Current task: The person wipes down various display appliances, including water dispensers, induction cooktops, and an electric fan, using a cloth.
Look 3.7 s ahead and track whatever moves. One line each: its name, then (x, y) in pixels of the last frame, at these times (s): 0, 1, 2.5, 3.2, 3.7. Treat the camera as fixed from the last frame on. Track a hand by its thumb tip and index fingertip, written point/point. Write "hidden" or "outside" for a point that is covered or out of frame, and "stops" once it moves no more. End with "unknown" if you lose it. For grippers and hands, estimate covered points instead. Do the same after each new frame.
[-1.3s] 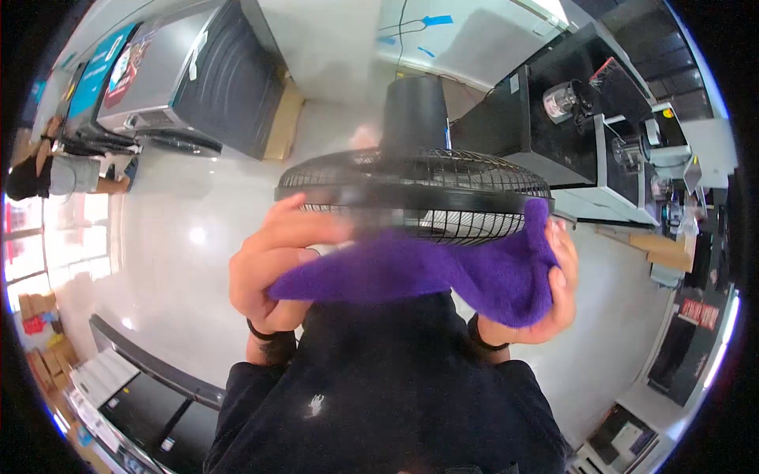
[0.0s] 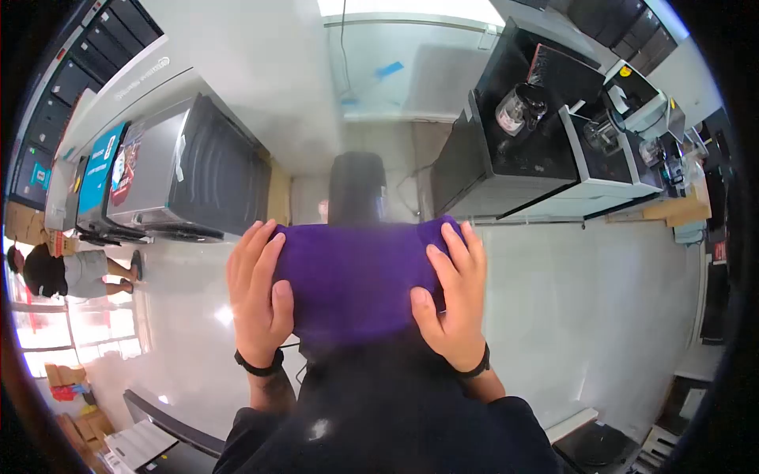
purple cloth: (361, 280) (274, 253) (342, 273) (407, 290) (459, 314)
left hand: (285, 277)/(278, 235) (267, 275)/(262, 224) (355, 302)/(337, 235) (450, 325)/(462, 295) (464, 360)/(487, 344)
right hand: (411, 292)/(427, 250) (285, 281)/(304, 236) (355, 301)/(373, 263) (475, 304)/(471, 275) (459, 310)/(459, 283)

